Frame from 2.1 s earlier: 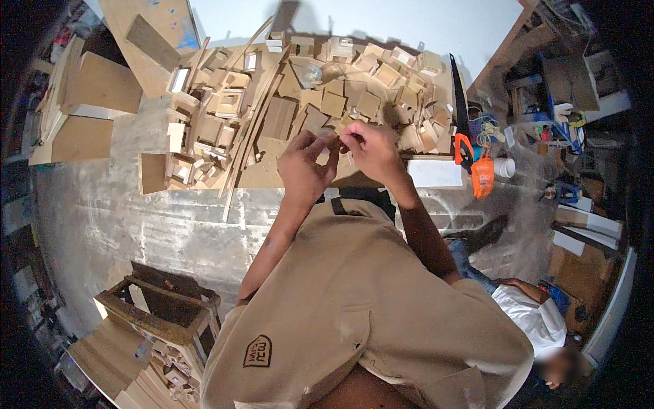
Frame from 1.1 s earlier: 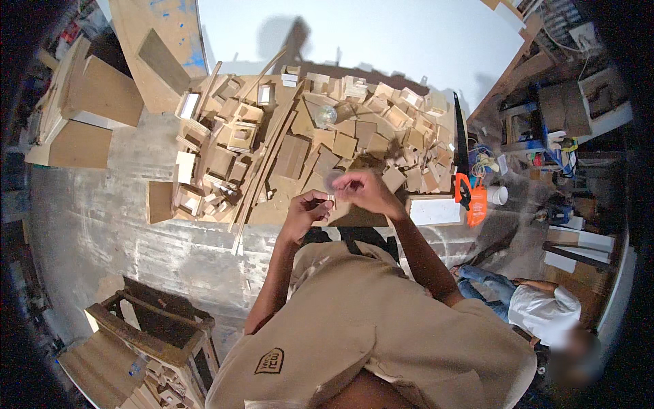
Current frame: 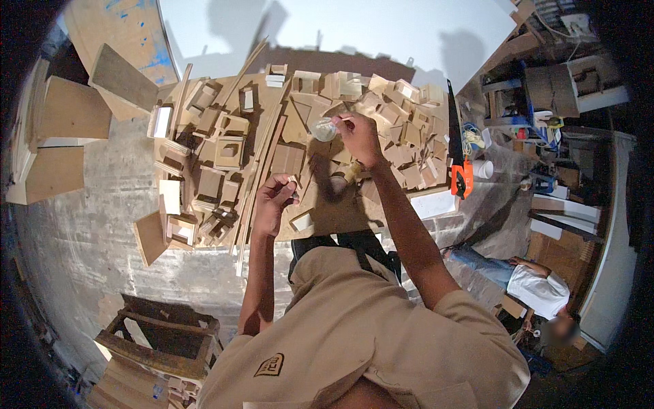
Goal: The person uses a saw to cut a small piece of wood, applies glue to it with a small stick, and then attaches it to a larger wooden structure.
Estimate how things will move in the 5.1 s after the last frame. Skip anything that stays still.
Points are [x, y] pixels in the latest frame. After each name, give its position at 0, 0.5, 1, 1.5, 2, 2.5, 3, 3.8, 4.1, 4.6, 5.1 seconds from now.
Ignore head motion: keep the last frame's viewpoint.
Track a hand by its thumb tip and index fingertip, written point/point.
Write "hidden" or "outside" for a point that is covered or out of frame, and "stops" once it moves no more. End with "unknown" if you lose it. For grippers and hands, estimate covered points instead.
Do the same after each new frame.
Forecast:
small wood piece: [294, 183] [301, 177] [307, 172] [313, 166] [320, 160] [396, 212] [394, 217] [259, 235] [264, 227] [261, 230] [264, 238]
long wooden glue stick: [333, 123] [333, 118] [335, 115] [351, 112] [413, 150] [486, 228] [492, 225] [338, 110] [334, 103] stops
left hand: [292, 184]/[291, 181] [298, 178]/[298, 175] [321, 152]/[320, 143] [318, 148]/[318, 141] [323, 157]/[322, 152] [389, 213]/[395, 197] [384, 220]/[387, 195] [253, 236]/[250, 225] [259, 228]/[256, 215] [256, 232]/[254, 221] [259, 242]/[258, 231]
right hand: [336, 118]/[338, 118] [329, 115]/[333, 114] [333, 117]/[336, 116] [355, 105]/[353, 106] [445, 147]/[437, 145] [519, 218]/[507, 208] [524, 218]/[513, 209] [338, 102]/[339, 100] [328, 107]/[332, 103] [323, 122]/[333, 118] [328, 118]/[334, 116]

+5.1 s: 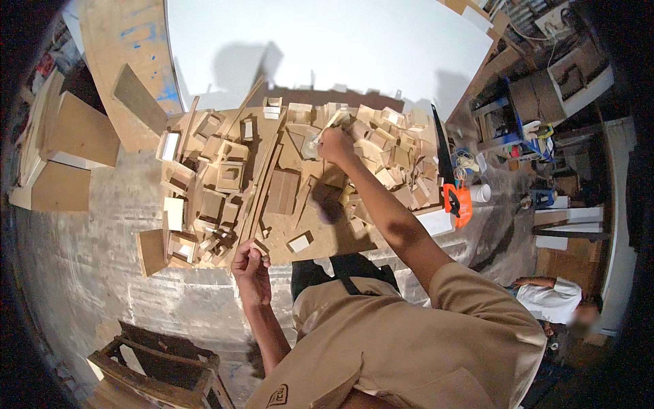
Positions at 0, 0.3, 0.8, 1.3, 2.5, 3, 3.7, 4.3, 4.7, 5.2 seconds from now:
small wood piece: [260, 247] [263, 249] [279, 232] [348, 197] [389, 241] [398, 256] [401, 258] [397, 258] [399, 247] [409, 239]
short flat glue stick: hidden [320, 146] [334, 148] [392, 189] [434, 240] [435, 258] [437, 259] [430, 245] [454, 223] [430, 217]
left hand: [255, 250]/[254, 241] [259, 252]/[258, 243] [274, 235]/[274, 227] [337, 198]/[339, 183] [381, 242]/[383, 226] [386, 260]/[393, 243] [392, 259]/[398, 237] [390, 263]/[388, 241] [391, 249]/[390, 228] [399, 239]/[403, 219]
right hand: [321, 146]/[327, 144] [323, 145]/[328, 144] [346, 146]/[341, 143] [410, 190]/[406, 177] [448, 244]/[460, 247] [442, 262]/[452, 268] [453, 256]/[459, 250] [448, 244]/[462, 241] [466, 225]/[478, 219] [449, 217]/[454, 210]

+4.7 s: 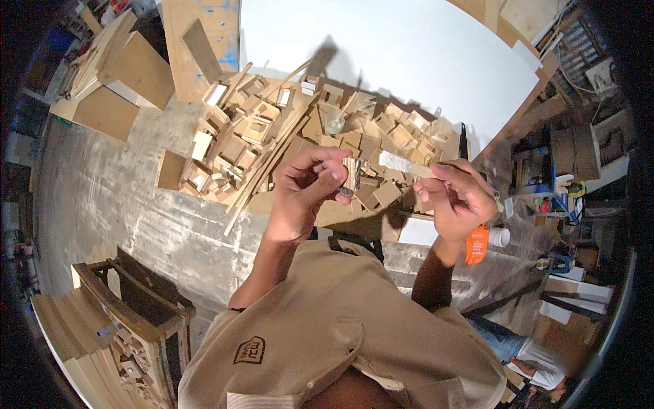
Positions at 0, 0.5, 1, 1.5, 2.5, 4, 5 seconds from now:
small wood piece: [350, 174] [361, 171] [338, 168] [303, 169] [309, 181] [283, 167] [282, 169]
short flat glue stick: [408, 166] [390, 163] [363, 176] [337, 165] [340, 181] [314, 165] [319, 157]
left hand: [341, 171]/[345, 155] [350, 165]/[360, 152] [326, 161]/[337, 152] [291, 165]/[302, 157] [295, 176]/[308, 168] [268, 167]/[278, 156] [268, 168]/[275, 157]
right hand: [423, 175]/[431, 164] [412, 172]/[415, 161] [391, 175]/[390, 168] [366, 168]/[359, 161] [365, 171]/[361, 162] [335, 154]/[331, 149] [343, 158]/[336, 147]

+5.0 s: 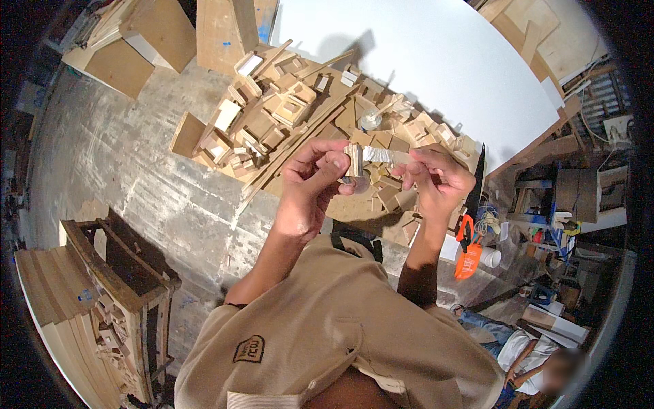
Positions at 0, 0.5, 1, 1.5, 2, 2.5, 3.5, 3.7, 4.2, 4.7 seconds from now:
small wood piece: [354, 161] [356, 164] [363, 176] [367, 183] [365, 181] [360, 179] [405, 193] [420, 193] [429, 196] [397, 180]
short flat glue stick: [388, 156] [394, 175] [392, 183] [400, 170] [392, 176] [397, 171] [428, 192] [445, 195] [448, 184] [411, 181]
left hand: [341, 156]/[347, 146] [344, 161]/[345, 150] [351, 171]/[358, 155] [355, 177]/[362, 161] [353, 175]/[360, 159] [349, 174]/[356, 158] [396, 184]/[401, 172] [413, 189]/[418, 177] [424, 193]/[426, 180] [392, 176]/[395, 168]
right hand: [410, 162]/[412, 151] [419, 182]/[417, 173] [416, 170]/[408, 170] [428, 163]/[418, 172] [419, 164]/[409, 176] [422, 161]/[410, 176] [450, 178]/[440, 191] [467, 181]/[453, 192] [464, 181]/[455, 195] [432, 167]/[426, 179]

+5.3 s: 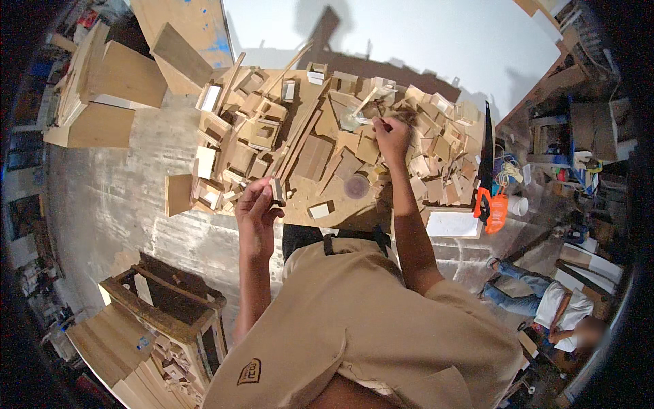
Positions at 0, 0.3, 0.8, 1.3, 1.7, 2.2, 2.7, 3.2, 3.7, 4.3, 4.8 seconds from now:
small wood piece: [277, 191] [263, 192] [280, 194] [311, 197] [408, 233] [454, 242] [469, 261] [472, 266] [472, 270] [475, 252] [472, 250]
white-faced wooden block assembly: [321, 210] [321, 210] [317, 209] [403, 221] [496, 282] [516, 331] [509, 345] [509, 345] [504, 343] [515, 329] [506, 287]
left hand: [267, 189]/[271, 181] [254, 190]/[256, 183] [268, 194]/[269, 184] [300, 198]/[301, 184] [402, 227]/[408, 211] [437, 252]/[446, 240] [455, 266]/[468, 257] [458, 266]/[474, 260] [460, 270]/[476, 263] [455, 267]/[478, 236] [458, 265]/[481, 232]
right hand: [375, 120]/[379, 123] [369, 124]/[381, 120] [323, 217]/[321, 200] [382, 219]/[385, 190] [456, 250]/[466, 202] [465, 307]/[491, 214] [442, 304]/[501, 246] [443, 299]/[500, 252] [438, 301]/[498, 249] [479, 310]/[488, 210] [509, 249]/[475, 209]

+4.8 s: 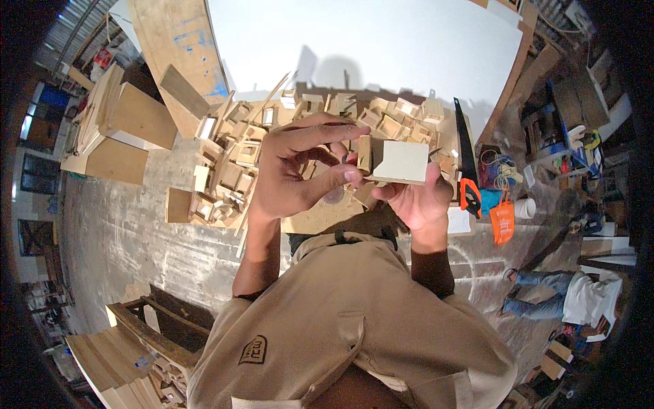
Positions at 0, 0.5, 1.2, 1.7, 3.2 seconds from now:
small wood piece: [365, 153] [364, 150] [368, 138] [365, 138] [335, 135]
white-faced wooden block assembly: [396, 162] [395, 159] [396, 150] [394, 149] [356, 162]
left hand: [358, 174]/[362, 130] [359, 168]/[359, 131] [361, 155]/[359, 120] [361, 156]/[358, 129] [330, 152]/[339, 120]
right hand: [435, 164]/[386, 138] [428, 153]/[382, 137] [436, 142]/[385, 132] [439, 142]/[388, 133] [352, 210]/[352, 116]

